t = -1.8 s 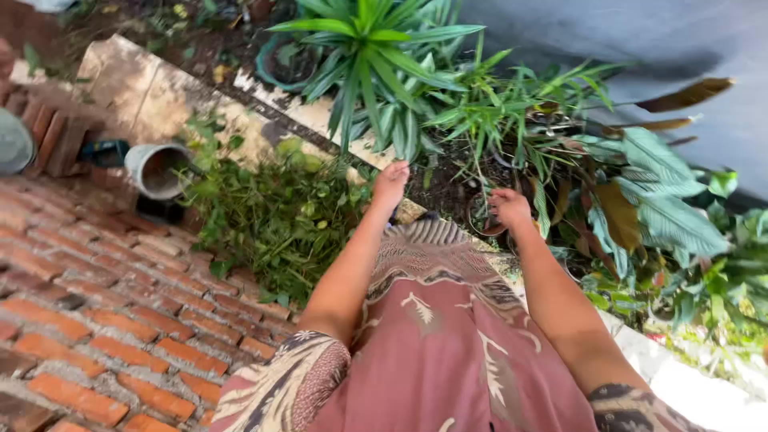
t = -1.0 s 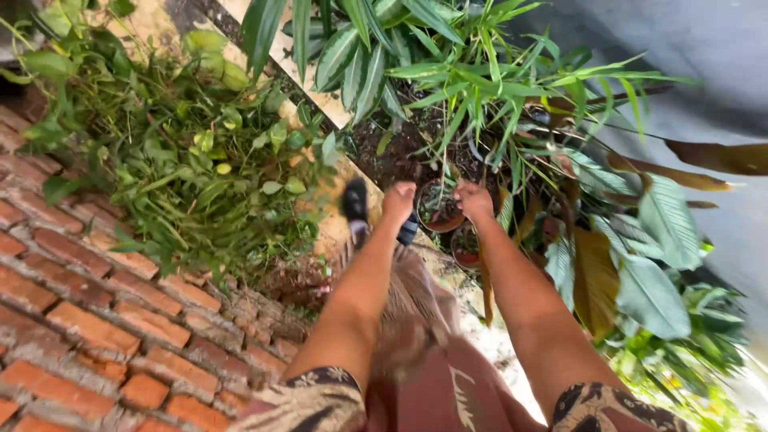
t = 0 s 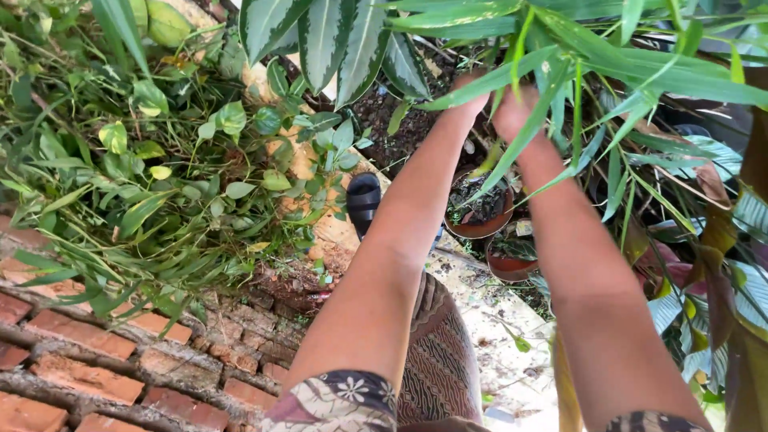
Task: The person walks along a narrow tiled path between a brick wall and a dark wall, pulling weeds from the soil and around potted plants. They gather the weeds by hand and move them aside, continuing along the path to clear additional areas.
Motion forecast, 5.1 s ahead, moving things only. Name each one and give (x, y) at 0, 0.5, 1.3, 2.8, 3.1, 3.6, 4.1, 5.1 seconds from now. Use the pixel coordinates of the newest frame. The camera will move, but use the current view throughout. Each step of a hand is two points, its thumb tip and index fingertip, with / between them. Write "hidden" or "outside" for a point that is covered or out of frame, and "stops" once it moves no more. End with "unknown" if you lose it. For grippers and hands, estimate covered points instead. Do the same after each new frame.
leafy green stalk with long narrow leaves: hidden hidden hidden (567, 201) (588, 229) outside outside outside
left hand: (484, 67)/(485, 67) (500, 67)/(496, 75) (484, 117)/(489, 117) (504, 82)/(497, 79) (474, 184)/(470, 187) outside outside outside
right hand: (504, 77)/(502, 88) (490, 80)/(489, 95) (581, 124)/(573, 111) (571, 126)/(562, 141) (474, 209)/(466, 204) outside outside unknown

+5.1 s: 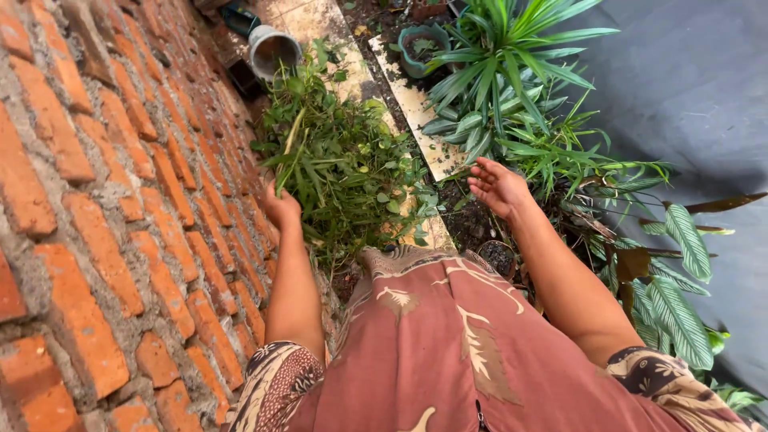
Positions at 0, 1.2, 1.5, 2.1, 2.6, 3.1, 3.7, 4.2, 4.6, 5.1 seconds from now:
left hand: (283, 190)/(275, 180) (429, 188)/(410, 165) (472, 217)/(457, 195) (454, 225)/(448, 213) (458, 205)/(456, 197) (451, 199)/(451, 191) (457, 196)/(457, 190) (452, 195)/(451, 188) (426, 195)/(426, 188) (421, 196)/(420, 191)
right hand: (487, 162)/(479, 157) (581, 263)/(577, 256) (579, 266)/(574, 261) (508, 230)/(507, 228) (494, 209)/(494, 206) (487, 198)/(493, 199) (492, 195)/(497, 195) (467, 193)/(466, 194) (438, 191)/(444, 187) (430, 199)/(429, 199)

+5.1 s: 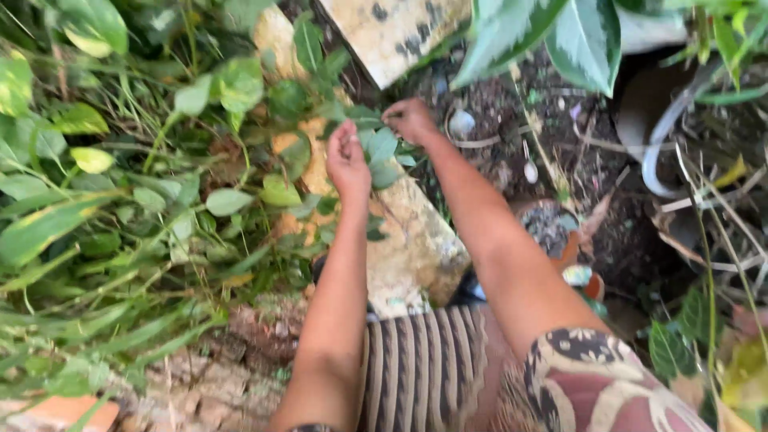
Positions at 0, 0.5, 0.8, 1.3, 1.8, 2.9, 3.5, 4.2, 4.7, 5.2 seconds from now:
left hand: (354, 138)/(348, 124) (325, 331)/(314, 314) outside unknown
right hand: (384, 120)/(381, 117) (490, 325)/(495, 295) outside unknown

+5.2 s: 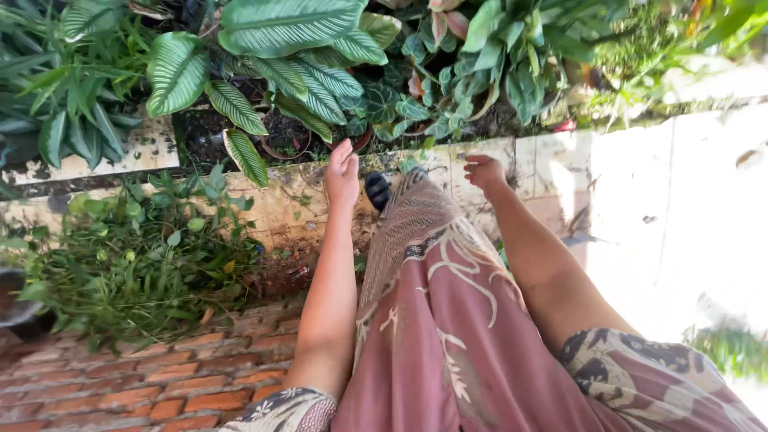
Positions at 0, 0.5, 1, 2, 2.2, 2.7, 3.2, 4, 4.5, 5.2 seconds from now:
clump of thin grassy weeds: hidden hidden (614, 51) (614, 51) (614, 51) (614, 51) (614, 51) (624, 52) (597, 70) (611, 22)
left hand: (354, 156)/(346, 139) (408, 130)/(403, 114) (503, 120)/(496, 106) (586, 104)/(577, 102) (600, 97)/(590, 97) (593, 87)/(585, 84) (595, 84)/(584, 84) (615, 65)/(603, 70) (602, 87)/(593, 82) (597, 87)/(588, 84)
right hand: (466, 166)/(465, 158) (501, 154)/(501, 148) (589, 119)/(587, 112) (611, 63)/(601, 42) (612, 52)/(606, 35) (600, 77)/(597, 75) (586, 64)/(588, 59) (642, 46)/(642, 45) (614, 76)/(614, 77) (619, 26)/(615, 11)

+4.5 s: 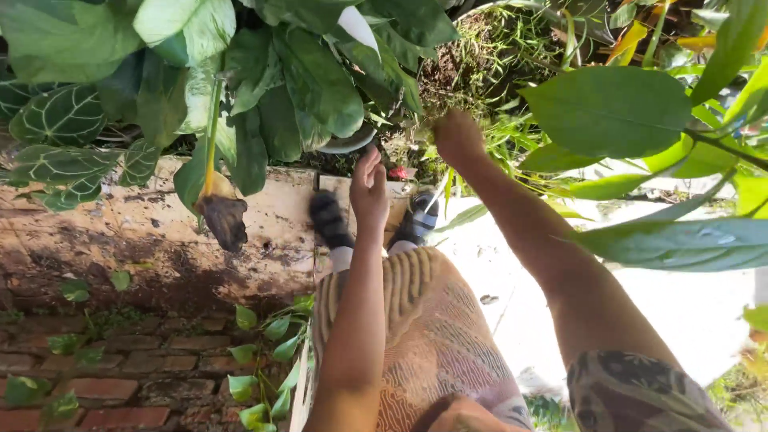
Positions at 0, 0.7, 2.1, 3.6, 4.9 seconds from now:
clump of thin grassy weeds: (442, 108) (476, 33) (478, 54) (502, 91) (490, 58)
left hand: (380, 167)/(374, 152) (373, 164)/(371, 148) (382, 170)/(379, 155) (382, 171)/(382, 156) (381, 187)/(379, 169)
right hand: (440, 136)/(443, 136) (465, 51)/(467, 18) (480, 70)/(504, 37) (472, 112)/(510, 115) (506, 81)/(497, 76)

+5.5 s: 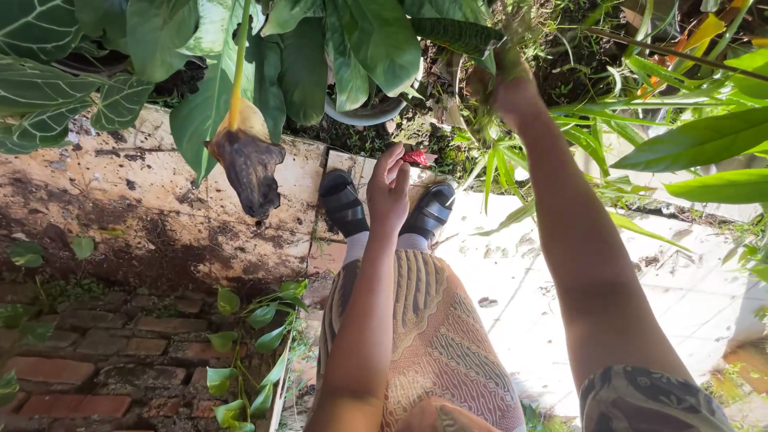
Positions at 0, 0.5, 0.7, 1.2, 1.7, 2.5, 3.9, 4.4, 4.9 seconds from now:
clump of thin grassy weeds: (496, 78) (488, 99) (489, 106) (530, 128) (428, 190) (449, 255) hidden hidden hidden
left hand: (404, 164)/(400, 143) (390, 163)/(385, 143) (391, 166)/(384, 146) (370, 213)/(359, 200) (366, 264)/(351, 253) (361, 342)/(347, 327) outside outside outside
right hand: (491, 112)/(489, 110) (487, 124)/(497, 130) (492, 136)/(496, 136) (489, 168)/(488, 169) (439, 196)/(438, 187) (460, 274)/(456, 253) outside unknown

